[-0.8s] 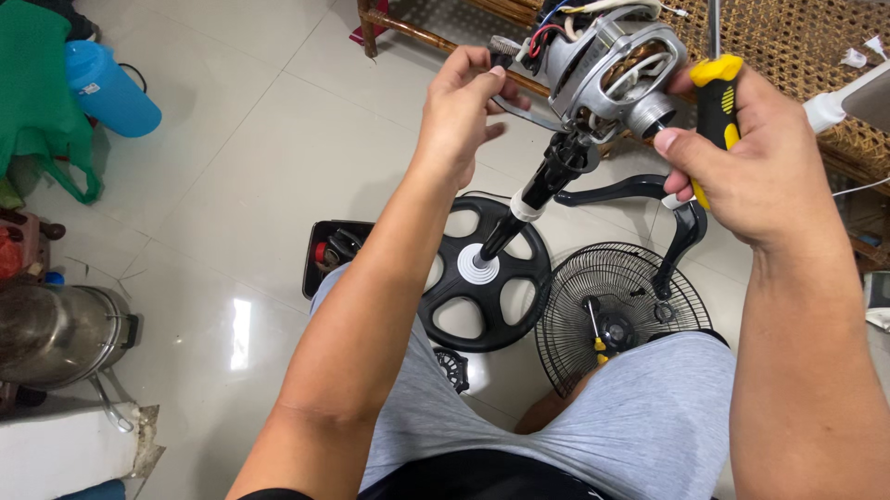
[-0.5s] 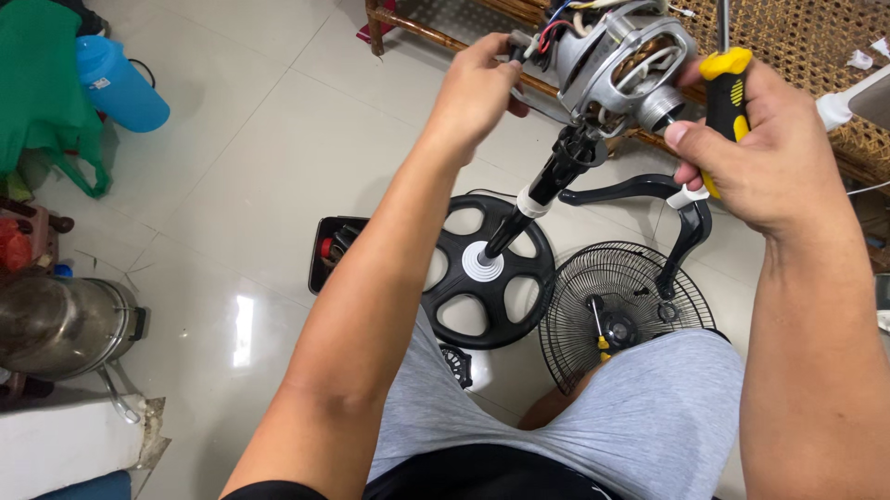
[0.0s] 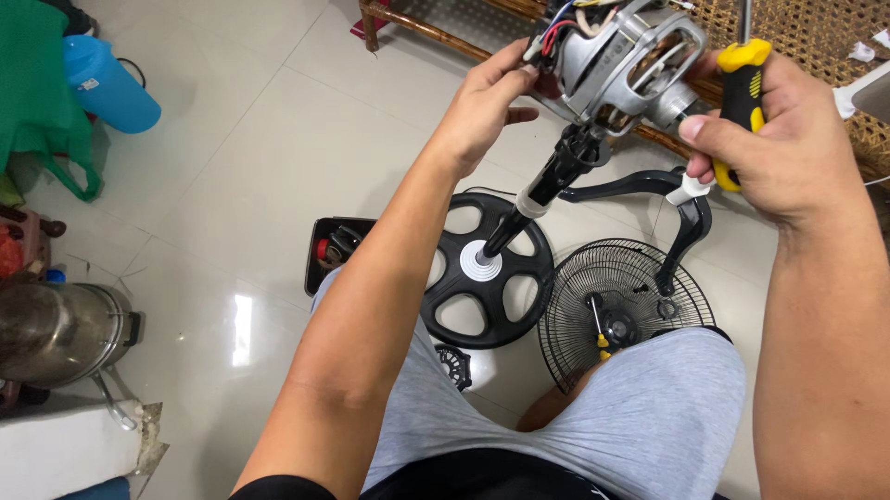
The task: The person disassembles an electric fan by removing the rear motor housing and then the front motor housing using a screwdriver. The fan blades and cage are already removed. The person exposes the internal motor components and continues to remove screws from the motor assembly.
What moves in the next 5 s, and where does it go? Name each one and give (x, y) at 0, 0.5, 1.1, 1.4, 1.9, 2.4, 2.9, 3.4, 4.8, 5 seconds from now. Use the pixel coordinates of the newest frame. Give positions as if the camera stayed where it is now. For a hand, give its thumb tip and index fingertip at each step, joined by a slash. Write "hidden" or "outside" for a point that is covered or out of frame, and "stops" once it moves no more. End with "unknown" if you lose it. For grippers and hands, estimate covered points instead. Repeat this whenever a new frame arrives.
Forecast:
black stand fan with exposed silver motor: (629, 67) (667, 39) (678, 60) (687, 53) (664, 53) (672, 67) (672, 67) (672, 67) (590, 110) (592, 100)
large yellow and black screwdriver: (743, 76) (719, 85) (733, 97) (702, 74) (699, 75) (733, 214) (629, 295) (629, 300) (611, 291) (626, 270)
left hand: (529, 70)/(549, 45) (566, 64)/(591, 64) (553, 84)/(564, 96) (557, 78)/(572, 88) (539, 78)/(561, 95) (474, 175)/(468, 178) (514, 173)/(515, 147) (503, 130)/(513, 86) (498, 191)/(471, 235) (543, 207)/(490, 240)
right hand: (689, 127)/(703, 72) (662, 125)/(682, 87) (668, 115)/(683, 93) (660, 87)/(659, 79) (667, 81)/(659, 81) (685, 223)/(692, 211) (611, 325)/(611, 291) (612, 330)/(612, 292) (599, 319)/(608, 285) (615, 302)/(624, 265)

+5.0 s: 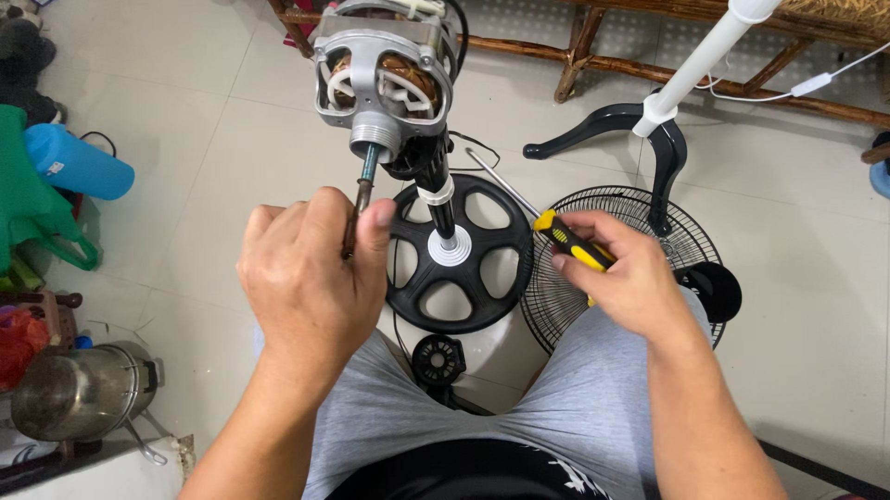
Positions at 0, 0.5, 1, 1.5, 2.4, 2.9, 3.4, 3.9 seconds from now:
large yellow and black screwdriver: (555, 229) (540, 208) (547, 207) (561, 207) (562, 229) (638, 279) (572, 290) (572, 290)
left hand: (386, 199)/(342, 246) (418, 194)/(353, 146) (435, 165)/(423, 147) (435, 172)/(417, 143) (444, 204)/(431, 170) (450, 191)/(440, 177) (451, 192)/(443, 184) (455, 192)/(444, 185)
right hand: (557, 263)/(561, 222) (546, 241)/(549, 195) (561, 225)/(549, 203) (571, 225)/(560, 201) (581, 236)/(570, 222) (641, 282)/(642, 270) (607, 302)/(610, 298) (576, 168)/(567, 169)

